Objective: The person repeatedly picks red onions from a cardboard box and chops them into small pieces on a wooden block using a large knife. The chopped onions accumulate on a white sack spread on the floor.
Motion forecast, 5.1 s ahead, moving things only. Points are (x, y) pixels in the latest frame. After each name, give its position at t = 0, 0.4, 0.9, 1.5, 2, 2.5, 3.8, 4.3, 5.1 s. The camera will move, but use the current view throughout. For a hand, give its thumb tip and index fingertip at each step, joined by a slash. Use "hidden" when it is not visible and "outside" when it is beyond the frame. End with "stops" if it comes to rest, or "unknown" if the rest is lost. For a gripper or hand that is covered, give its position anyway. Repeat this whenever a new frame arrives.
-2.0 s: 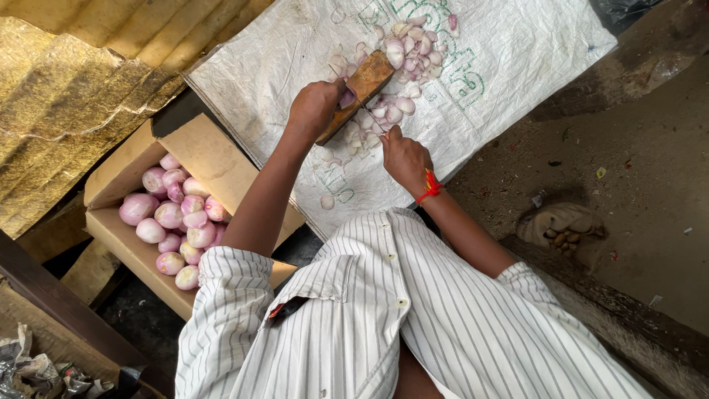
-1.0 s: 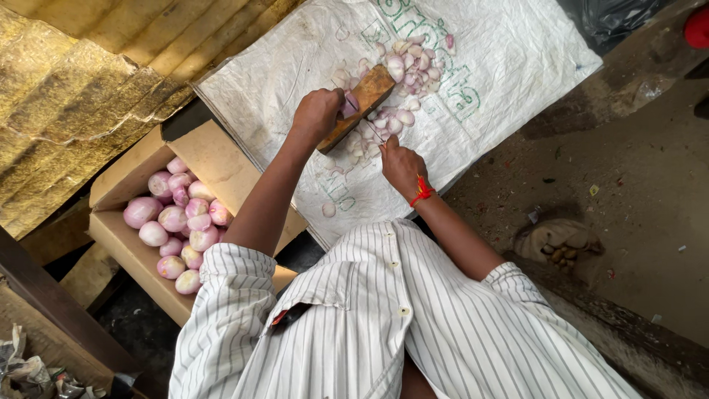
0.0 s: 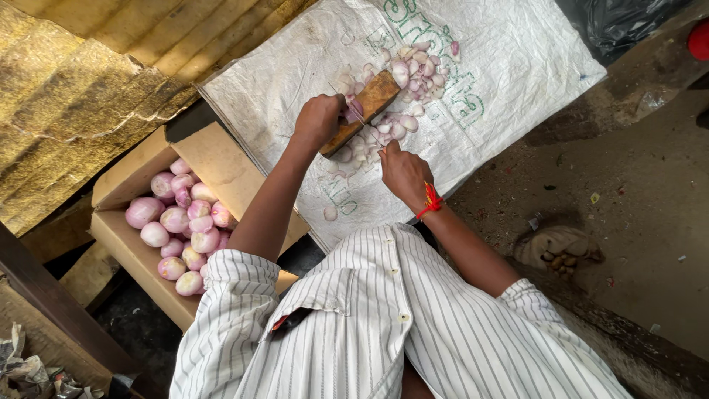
long knife with orange handle: (366, 125) (365, 125) (367, 130) (363, 128) (364, 130) (366, 133) (364, 134) stops

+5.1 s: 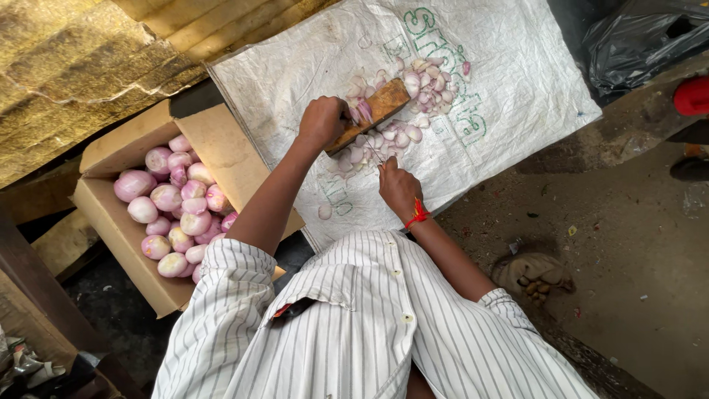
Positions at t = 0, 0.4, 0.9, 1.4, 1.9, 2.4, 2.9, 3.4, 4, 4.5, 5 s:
long knife with orange handle: (368, 142) (371, 148) (363, 142) (378, 146) (362, 160) (376, 171) (366, 167) (422, 109) (397, 141) (398, 137) (389, 131)
peeled red onion half: (412, 83) (412, 83) (412, 83) (412, 83) (412, 83) (411, 73) (398, 46) (322, 109) (325, 99) (331, 108) (362, 115)
left hand: (342, 123)/(346, 117) (341, 121)/(345, 116) (342, 119)/(344, 115) (324, 98)/(328, 93) (412, 80)/(409, 53) (410, 94)/(405, 69) (420, 39)/(404, 41) (331, 129)/(333, 94) (338, 121)/(335, 86) (334, 107)/(336, 92) (362, 129)/(363, 102)
right hand: (378, 167)/(390, 170) (384, 174)/(395, 179) (373, 165)/(384, 167) (384, 170)/(394, 173) (368, 174)/(378, 173) (374, 174)/(383, 173) (378, 173)/(388, 174) (425, 145)/(431, 150) (406, 180)/(414, 185) (405, 175)/(411, 184) (396, 169)/(406, 177)

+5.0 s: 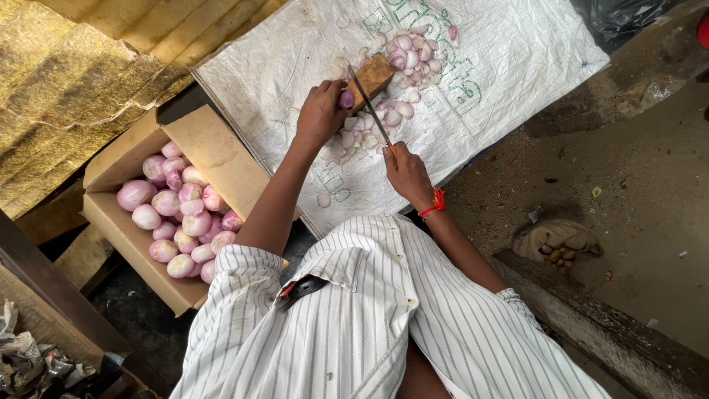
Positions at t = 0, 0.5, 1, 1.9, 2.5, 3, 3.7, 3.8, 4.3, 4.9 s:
long knife with orange handle: (373, 113) (374, 122) (367, 116) (365, 110) (370, 116) (367, 115) (366, 119) (365, 116) (360, 113) (357, 109)
left hand: (346, 114)/(344, 86) (343, 102)/(347, 91) (337, 101)/(340, 92) (339, 104)/(340, 103) stops
right hand: (385, 151)/(396, 158) (384, 149)/(395, 155) (376, 139)/(389, 142) (379, 138)/(392, 142) (383, 142)/(396, 146) (381, 141)/(393, 144) stops

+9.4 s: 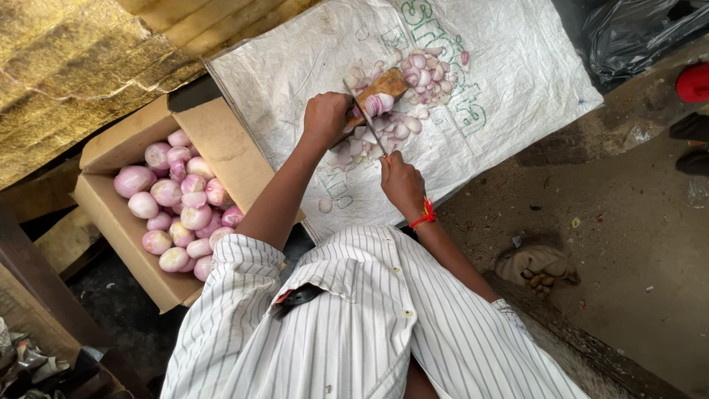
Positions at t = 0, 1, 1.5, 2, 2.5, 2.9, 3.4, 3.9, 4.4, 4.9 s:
long knife with orange handle: (370, 125) (374, 134) (373, 132) (377, 121) (366, 140) (408, 111) (401, 122) (369, 100) (364, 131) (366, 139)
left hand: (353, 113)/(348, 111) (352, 114)/(348, 113) (350, 113)/(348, 110) (344, 113)/(348, 107) (294, 185)/(296, 170) (257, 215)/(239, 195) (271, 221)/(238, 192) (266, 218)/(237, 191) (266, 220)/(238, 192) (268, 221)/(243, 197)
right hand: (381, 159)/(391, 164) (384, 161)/(394, 165) (384, 160)/(394, 166) (385, 157)/(394, 164) (376, 167)/(384, 168) (414, 145)/(420, 152) (409, 152)/(413, 158) (375, 120)/(370, 136) (370, 148)/(372, 168) (382, 174)/(388, 178)

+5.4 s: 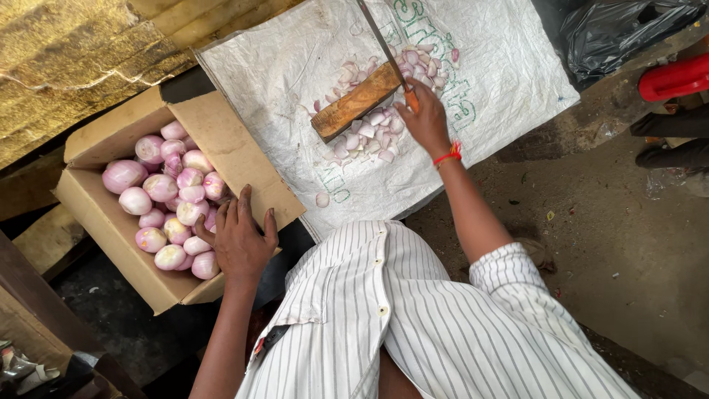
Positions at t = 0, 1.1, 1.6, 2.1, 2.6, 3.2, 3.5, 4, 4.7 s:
long knife with orange handle: (391, 59) (344, 65) (347, 63) (357, 64) (459, 118) (416, 134) (399, 140) (384, 136) (388, 138)
left hand: (271, 212)/(246, 186) (276, 216)/(252, 191) (278, 219)/(253, 194) (274, 220)/(249, 195) (259, 224)/(237, 199) (260, 227)/(241, 200) (251, 237)/(230, 212) (233, 240)/(215, 212) (237, 240)/(219, 212)
right hand: (395, 104)/(409, 81) (368, 92)/(373, 84) (370, 93)/(374, 77) (379, 93)/(382, 76) (451, 148)/(453, 151) (429, 157)/(437, 162) (417, 161)/(425, 163) (412, 165)/(420, 168) (404, 162)/(412, 166)

